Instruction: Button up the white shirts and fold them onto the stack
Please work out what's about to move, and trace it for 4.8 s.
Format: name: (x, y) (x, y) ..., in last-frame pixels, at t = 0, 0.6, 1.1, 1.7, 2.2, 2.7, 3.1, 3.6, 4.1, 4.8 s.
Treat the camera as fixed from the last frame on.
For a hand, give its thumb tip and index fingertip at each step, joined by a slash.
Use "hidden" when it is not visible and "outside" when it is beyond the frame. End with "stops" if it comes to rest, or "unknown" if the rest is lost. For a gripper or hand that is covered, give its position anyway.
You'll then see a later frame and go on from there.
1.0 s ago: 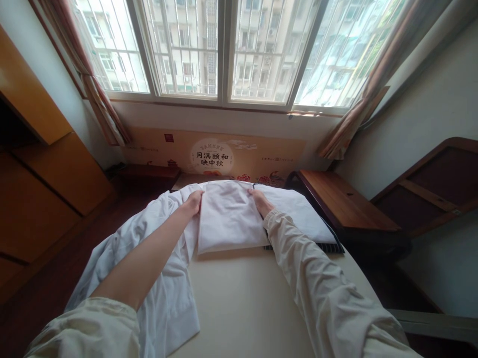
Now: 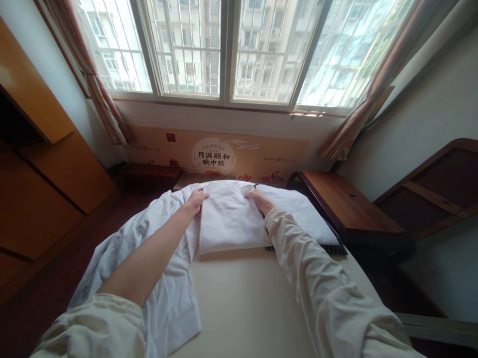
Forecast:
left hand: (214, 194)/(208, 188) (230, 207)/(226, 195) (225, 211)/(218, 196) (223, 225)/(226, 211) (223, 226)/(221, 210) (235, 240)/(234, 220) (227, 249)/(228, 227) (235, 234)/(238, 217) (230, 209)/(224, 196) (226, 219)/(226, 207)
right hand: (243, 193)/(243, 189) (233, 202)/(235, 192) (233, 209)/(236, 196) (231, 239)/(226, 219) (235, 205)/(237, 194) (239, 233)/(237, 216) (243, 255)/(243, 229) (243, 238)/(238, 220) (235, 212)/(237, 200) (240, 206)/(242, 198)

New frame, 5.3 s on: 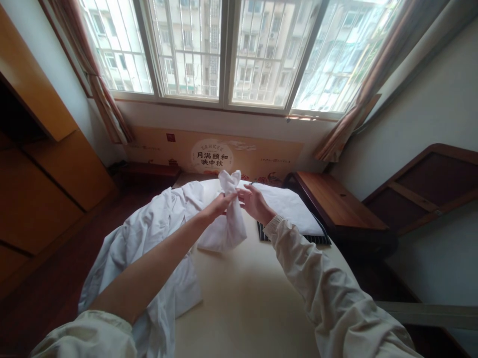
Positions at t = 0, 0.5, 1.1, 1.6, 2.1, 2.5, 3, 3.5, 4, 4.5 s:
folded white shirt: (226, 214) (227, 193) (237, 219) (285, 198) (290, 204) (287, 208) stops
left hand: (237, 192)/(237, 196) (226, 184)/(230, 188) (225, 205)/(220, 201) (264, 190)/(258, 184) (268, 199)/(259, 187) (286, 209)/(281, 198) (280, 217)/(277, 203) (279, 223)/(274, 207) (282, 226)/(275, 208) (282, 244)/(290, 228)
right hand: (242, 186)/(228, 192) (243, 193)/(234, 195) (249, 209)/(249, 203) (295, 191)/(297, 183) (304, 204)/(307, 196) (291, 202)/(287, 194) (288, 206)/(287, 198) (276, 197)/(274, 189) (295, 218)/(291, 206) (301, 229)/(292, 216)

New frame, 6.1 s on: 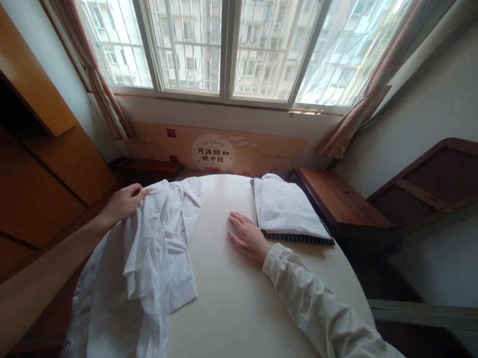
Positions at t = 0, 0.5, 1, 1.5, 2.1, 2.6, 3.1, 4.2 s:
white button-up shirt: (157, 239) (181, 227) (206, 224) (207, 223) (218, 223) (218, 222) (226, 222) (226, 222)
left hand: (150, 190)/(141, 199) (209, 169)/(201, 178) (239, 201)/(241, 204) (226, 199)/(229, 198) (201, 196)/(192, 188) (196, 188)/(195, 190) (211, 191)/(206, 193) (200, 191)/(194, 194)
right hand: (229, 234)/(227, 219) (238, 216)/(238, 203) (239, 198)/(236, 200) (237, 202)/(237, 205) (262, 192)/(263, 200) (253, 199)/(250, 196) (271, 184)/(269, 187) (261, 198)/(262, 200)

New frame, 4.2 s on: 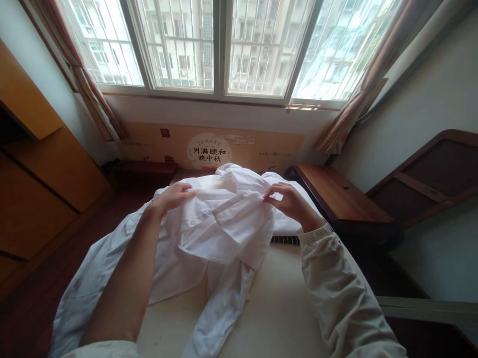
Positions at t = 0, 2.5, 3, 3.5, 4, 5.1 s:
white button-up shirt: (226, 227) (232, 235) (235, 232) (236, 232) (236, 233) (234, 226)
left hand: (197, 194)/(190, 198) (236, 200)/(233, 208) (225, 194)/(221, 198) (215, 188)/(214, 191) (218, 206)/(219, 205) (190, 206)/(176, 203)
right hand: (263, 199)/(264, 201) (247, 203)/(247, 190) (267, 188)/(270, 194) (268, 197)/(273, 197) (262, 196)/(264, 199) (293, 184)/(295, 186)

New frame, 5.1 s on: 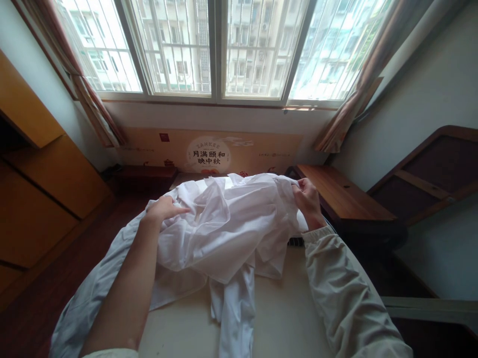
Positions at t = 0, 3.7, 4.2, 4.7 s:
white button-up shirt: (233, 229) hidden (238, 241) (237, 241)
white button-up shirt: (101, 276) (147, 263) (148, 260) (148, 257)
left hand: (189, 210)/(175, 207) (157, 198)/(150, 198) unknown

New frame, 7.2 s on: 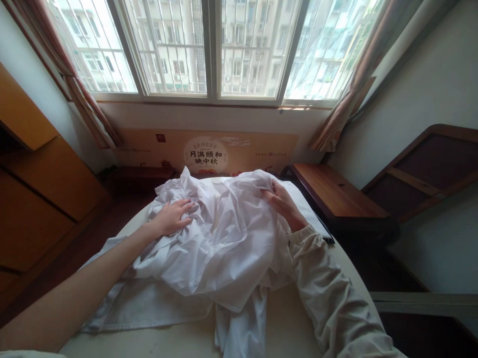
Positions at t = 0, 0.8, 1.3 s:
white button-up shirt: (157, 259) (150, 264) (151, 267)
left hand: (190, 219)/(195, 207) (155, 240)/(139, 238) (152, 253)/(143, 246)

